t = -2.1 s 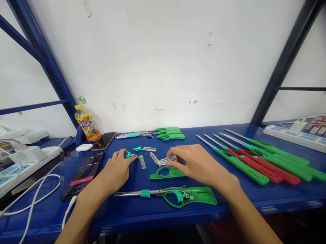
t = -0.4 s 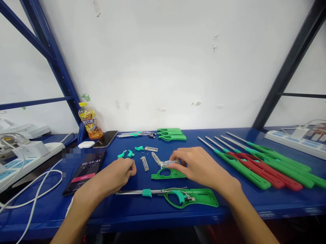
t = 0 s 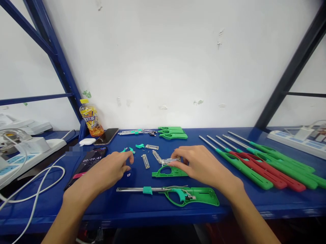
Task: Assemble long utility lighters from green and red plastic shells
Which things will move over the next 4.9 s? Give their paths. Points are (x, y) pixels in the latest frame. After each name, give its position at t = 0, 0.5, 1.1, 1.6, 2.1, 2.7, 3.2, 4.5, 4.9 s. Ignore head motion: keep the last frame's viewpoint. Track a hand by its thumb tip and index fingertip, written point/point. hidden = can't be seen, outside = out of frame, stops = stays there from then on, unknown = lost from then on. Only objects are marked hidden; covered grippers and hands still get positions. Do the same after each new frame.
clear plastic gas cartridge: (171, 161) (171, 161) (169, 154) (170, 153) (170, 154) (170, 154) (170, 153) (190, 144) (187, 148)
tiny metal valve clip: (128, 175) (140, 167) (156, 155) (160, 154) (160, 153) (161, 156) (161, 153) (182, 142) (180, 147)
left hand: (128, 166)/(132, 166) (126, 168)/(127, 174) (156, 154)/(159, 157) (157, 153)/(160, 155) (156, 152)/(160, 153) (160, 153)/(162, 154) (156, 151)/(160, 155) (176, 183)/(179, 189) (173, 181)/(183, 177)
right hand: (169, 164)/(173, 162) (169, 164)/(173, 163) (170, 156)/(170, 154) (171, 154)/(170, 153) (171, 155)/(169, 154) (171, 156)/(169, 153) (172, 153)/(166, 151) (193, 143)/(191, 151) (191, 147)/(189, 152)

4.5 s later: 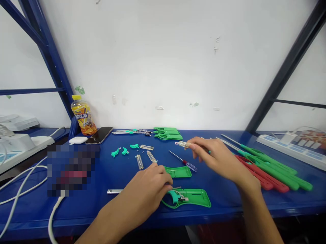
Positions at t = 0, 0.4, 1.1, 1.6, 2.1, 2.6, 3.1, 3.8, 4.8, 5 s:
clear plastic gas cartridge: (184, 145) (182, 149) (186, 172) (186, 174) (185, 173) (185, 174) stops
left hand: (169, 184)/(172, 191) (167, 182)/(177, 179) (170, 177)/(172, 181) (172, 177)/(173, 182) (173, 178)/(174, 184) (173, 176)/(176, 180) (174, 177)/(175, 182) (174, 176)/(176, 181) (173, 176)/(174, 180) (172, 176)/(173, 180)
right hand: (188, 145)/(186, 152) (186, 149)/(183, 154) (189, 169)/(189, 176) (188, 167)/(195, 182) (188, 166)/(194, 181) (188, 168)/(196, 181) (188, 168)/(199, 183) (187, 168)/(196, 183) (186, 171)/(193, 181) (186, 171)/(195, 184)

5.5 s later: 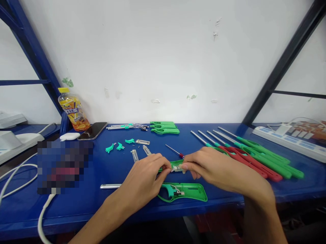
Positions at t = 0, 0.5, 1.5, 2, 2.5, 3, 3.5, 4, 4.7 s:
clear plastic gas cartridge: (179, 168) (179, 168) (179, 169) (180, 167) (179, 167) (180, 167) (179, 167) (179, 167) (185, 172)
left hand: (168, 168)/(170, 173) (168, 167)/(171, 172) (168, 169)/(171, 175) (168, 168)/(171, 171) (169, 169)/(172, 175) (171, 169)/(173, 173) (167, 167)/(170, 170) (168, 167)/(172, 173) (147, 178)/(152, 179)
right hand: (181, 166)/(193, 178) (179, 164)/(193, 177) (177, 169)/(184, 177) (180, 166)/(183, 172) (178, 166)/(190, 177) (178, 161)/(194, 177) (179, 160)/(196, 176) (178, 160)/(196, 177) (179, 162)/(189, 177)

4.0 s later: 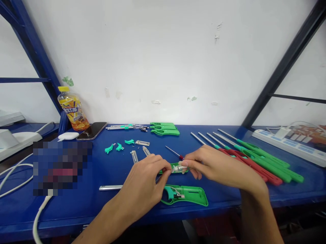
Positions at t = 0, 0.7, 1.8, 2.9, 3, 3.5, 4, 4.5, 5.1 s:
clear plastic gas cartridge: (180, 169) (186, 174) (178, 168) (178, 181) (179, 181) (178, 181) (178, 180) (179, 183) (179, 184)
green lighter body with metal tube: (170, 193) (170, 193) (162, 183) (164, 185) (163, 185) (162, 186) (162, 186) (162, 188) (163, 189)
left hand: (168, 169)/(172, 175) (147, 180)/(152, 181) (134, 177)/(138, 186) (155, 192)/(157, 179) (153, 192)/(158, 183) (151, 189)/(160, 181) (151, 187)/(160, 182) (152, 187)/(160, 184) (152, 189)/(162, 182)
right hand: (178, 162)/(196, 180) (180, 164)/(190, 179) (176, 173)/(182, 173) (185, 184)/(178, 176) (183, 184)/(178, 179) (181, 184)/(176, 179) (184, 181)/(176, 177) (183, 185)/(175, 181) (182, 186)/(177, 183)

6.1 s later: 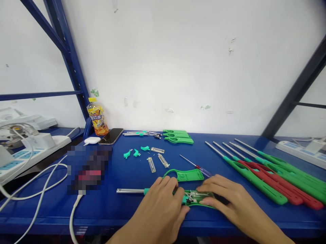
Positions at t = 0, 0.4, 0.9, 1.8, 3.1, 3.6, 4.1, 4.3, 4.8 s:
green plastic shell half: (184, 176) (184, 176) (185, 175) (179, 176) (182, 167) (186, 158) (187, 162) (190, 167) (187, 171)
left hand: (186, 207)/(184, 200) (184, 205)/(184, 197) (184, 206)/(182, 197) (150, 167)/(149, 158) (161, 166)/(164, 165) (158, 161)/(156, 177) (161, 163)/(158, 178) (162, 164)/(156, 179) (163, 170)/(162, 174)
right hand: (201, 197)/(196, 195) (201, 178)/(195, 181) (185, 176)/(179, 169) (183, 182)/(179, 171) (181, 167)/(182, 166) (209, 137)/(186, 148) (201, 139)/(189, 168) (204, 140)/(191, 172) (194, 166)/(195, 184)

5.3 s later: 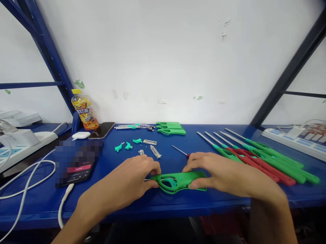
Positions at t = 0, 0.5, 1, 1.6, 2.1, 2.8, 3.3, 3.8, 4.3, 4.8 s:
green plastic shell half: (179, 181) (178, 183) (178, 183) (178, 184) (179, 184) (185, 163) (188, 155) (187, 155) (188, 156) (196, 149)
green lighter body with metal tube: (173, 186) (173, 186) (172, 187) (172, 187) (173, 187) (179, 166) (182, 157) (181, 157) (181, 157) (182, 151)
left hand: (157, 183)/(160, 180) (156, 184)/(160, 184) (155, 183)/(160, 184) (153, 182)/(157, 184) (154, 182)/(156, 185) (155, 164)/(156, 163) (161, 155)/(164, 152) (161, 152)/(165, 154) (158, 151)/(165, 147) (151, 144)/(161, 138)
right hand: (189, 187)/(184, 176) (190, 191)/(183, 181) (191, 189)/(185, 182) (190, 192)/(186, 181) (190, 197)/(192, 185) (187, 175)/(197, 175) (184, 159)/(198, 167) (183, 157)/(199, 168) (180, 157)/(193, 168) (204, 163)/(168, 124)

